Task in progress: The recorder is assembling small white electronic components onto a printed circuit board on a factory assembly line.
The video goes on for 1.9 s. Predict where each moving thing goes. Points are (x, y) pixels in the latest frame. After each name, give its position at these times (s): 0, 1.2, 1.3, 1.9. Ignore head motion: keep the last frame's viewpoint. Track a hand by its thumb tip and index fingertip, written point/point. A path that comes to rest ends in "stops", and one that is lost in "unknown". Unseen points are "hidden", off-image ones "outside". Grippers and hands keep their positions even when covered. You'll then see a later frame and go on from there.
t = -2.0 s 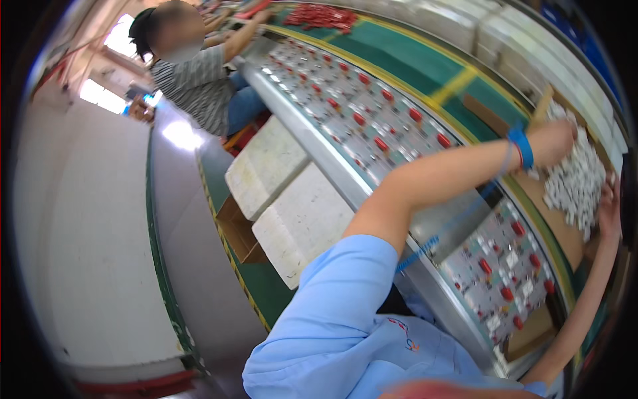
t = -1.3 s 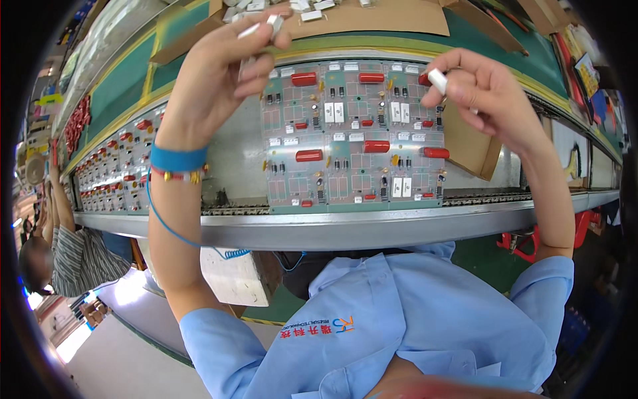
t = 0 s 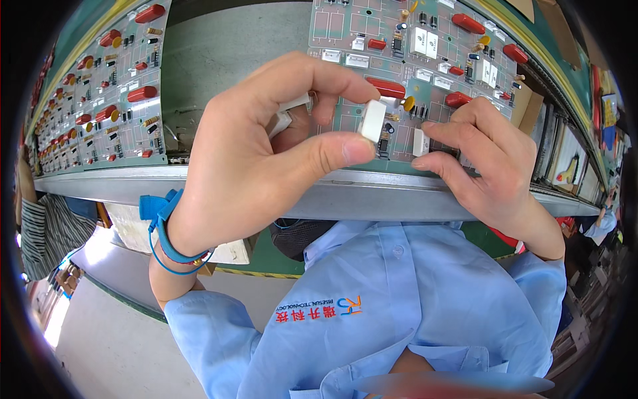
white ceramic resistor: (421, 143) (392, 139) stops
white ceramic resistor: (373, 121) (386, 138) (382, 140) (387, 138)
white ceramic resistor: hidden (549, 101) (548, 100) (537, 107)
left hand: (365, 156)/(348, 99) (364, 154)/(387, 125) (363, 155)/(386, 125) (364, 148)/(394, 124)
right hand: (425, 163)/(433, 128) (507, 137)/(511, 108) (514, 140)/(517, 113) (500, 118)/(493, 88)

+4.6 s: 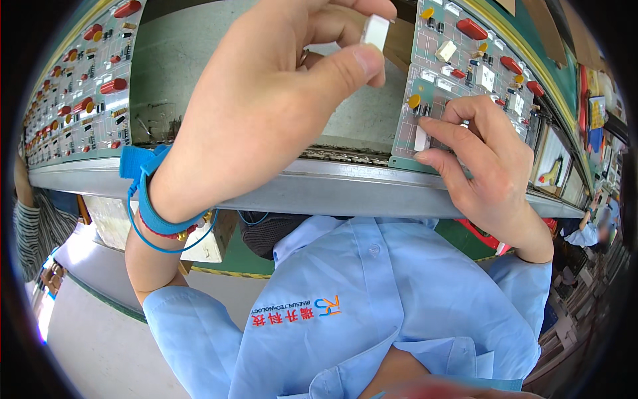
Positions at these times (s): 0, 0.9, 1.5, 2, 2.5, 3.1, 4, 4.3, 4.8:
green circuit board panel: (471, 95) (471, 95) (471, 95) (471, 95) (471, 95) (471, 95) (471, 95) (471, 95) (480, 76)
white ceramic resistor: (446, 50) (452, 48) (498, 71) (459, 47) (441, 50) (435, 50) (418, 52) (418, 52) hidden
white ceramic resistor: (422, 138) (407, 138) (407, 138) (407, 138) (407, 138) (407, 138) (407, 138) (407, 138) hidden
white ceramic resistor: (375, 34) (391, 136) (413, 135) (413, 135) (413, 135) (413, 135) (413, 135) (413, 135) hidden
white ceramic resistor: hidden hidden hidden (386, 36) (400, 24) (396, 28) (405, 47) (410, 40) hidden
left hand: (370, 52)/(361, 16) (370, 147)/(393, 121) (388, 146)/(410, 107) (395, 10)/(401, 28) (366, 41)/(371, 20) (364, 60)/(365, 29) (390, 57)/(406, 30) (390, 43)/(411, 25) (124, 65)/(120, 50)
right hand: (430, 154)/(432, 123) (469, 64)/(457, 42) (483, 79)/(470, 52) (457, 68)/(455, 40) (448, 66)/(453, 42) (456, 61)/(451, 35) (496, 113)/(500, 78) (490, 125)/(491, 87) (416, 123)/(389, 86)

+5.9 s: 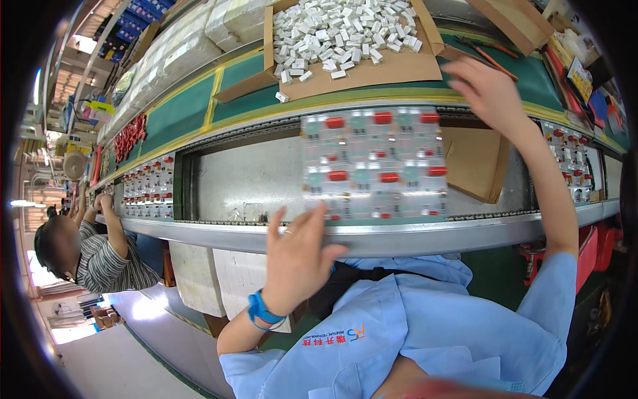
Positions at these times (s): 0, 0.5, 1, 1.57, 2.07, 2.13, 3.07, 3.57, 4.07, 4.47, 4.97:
green circuit board panel: (374, 165) (407, 167) stops
white ceramic resistor: hidden hidden (447, 100) (411, 147) (414, 146) (413, 147) (404, 153) stops
white ceramic resistor: hidden hidden hidden hidden hidden hidden (365, 127) (394, 153) (384, 154) (390, 151) (394, 155)
white ceramic resistor: hidden hidden hidden hidden hidden hidden hidden hidden hidden (457, 91) (448, 137)
left hand: (340, 243)/(325, 202) (367, 64)/(340, 50) (346, 37)/(337, 28) outside (324, 24)/(343, 30) (322, 30)/(341, 35) (364, 118)/(374, 117) (389, 163)/(387, 141) (381, 159)/(382, 140) (378, 154)/(389, 137) (371, 125)/(373, 119)
right hand: (455, 85)/(448, 68) (398, 58)/(383, 49) (449, 104)/(432, 94) (419, 154)/(411, 138) (419, 155)/(409, 137) (418, 153)/(410, 137) (373, 65)/(367, 53) (420, 28)/(410, 37) (416, 60)/(409, 59) (435, 63)/(424, 64) (453, 150)/(447, 133)

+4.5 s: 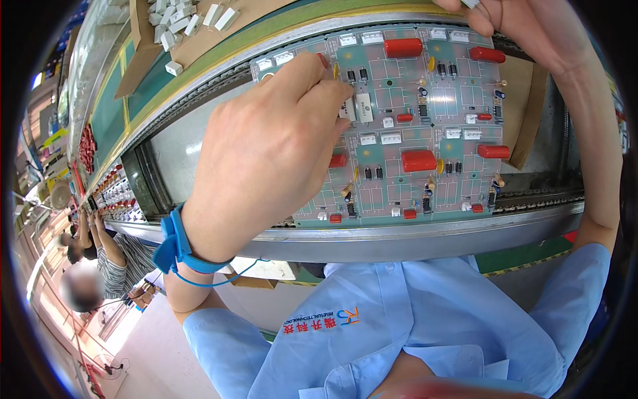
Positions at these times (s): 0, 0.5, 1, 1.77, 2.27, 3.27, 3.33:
white ceramic resistor: (471, 3) (452, 88) (446, 100) (436, 101) stops
white ceramic resistor: hidden (271, 82) (260, 92) (285, 115) (275, 124) stops
white ceramic resistor: hidden (494, 85) (495, 85) (498, 86) (522, 81) (463, 101) (462, 101)
white ceramic resistor: hidden (240, 106) (217, 129) (239, 147) (231, 143) (216, 136) (219, 134)
white ceramic resistor: hidden (510, 93) hidden hidden (546, 121) hidden hidden
left hand: (326, 122)/(340, 92) (287, 96)/(301, 70) (246, 100)/(270, 85) (282, 135)/(273, 99) (272, 138)/(267, 109) (208, 141)/(225, 108) (208, 138)/(232, 105)
right hand: outside (462, 113)/(449, 75) (467, 113)/(460, 83) (501, 83)/(468, 71) (140, 78)/(226, 62) (467, 118)/(470, 89) (467, 116)/(470, 86)

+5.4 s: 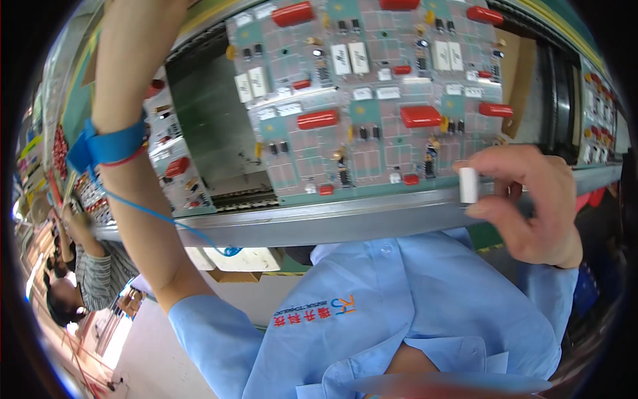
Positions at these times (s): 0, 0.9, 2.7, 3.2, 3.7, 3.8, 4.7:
white ceramic resistor: (469, 185) (394, 156) (382, 157) stops
left hand: outside outside (351, 176)/(358, 149) (350, 175)/(355, 151) (321, 175)/(326, 120) (310, 175)/(307, 103) (265, 176)/(269, 139)
right hand: (481, 197)/(477, 159) (412, 175)/(410, 141) outside outside outside (485, 37)/(461, 3) (464, 160)/(461, 135)

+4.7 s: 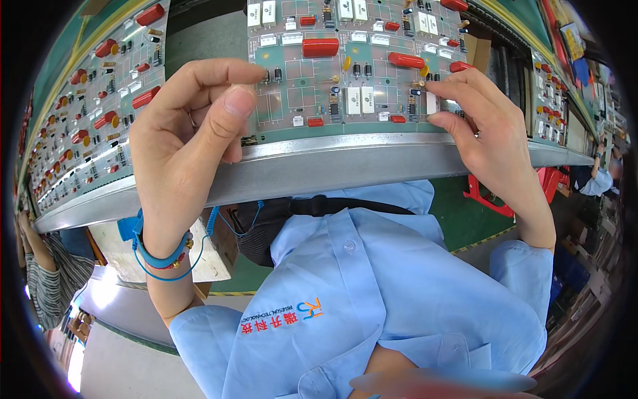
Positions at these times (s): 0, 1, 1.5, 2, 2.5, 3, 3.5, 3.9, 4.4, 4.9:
white ceramic resistor: hidden hidden hidden hidden (488, 67) (442, 104) (436, 106) stops
white ceramic resistor: hidden hidden hidden hidden outside (155, 7) (171, 55) (206, 86) (253, 112) (256, 107)
left hand: (249, 93)/(254, 71) (262, 130)/(264, 94) (252, 132)/(260, 97) (241, 112)/(247, 71) outside outside (175, 72)/(178, 33) (208, 109)/(205, 61) (240, 130)/(248, 99) (240, 125)/(254, 91)

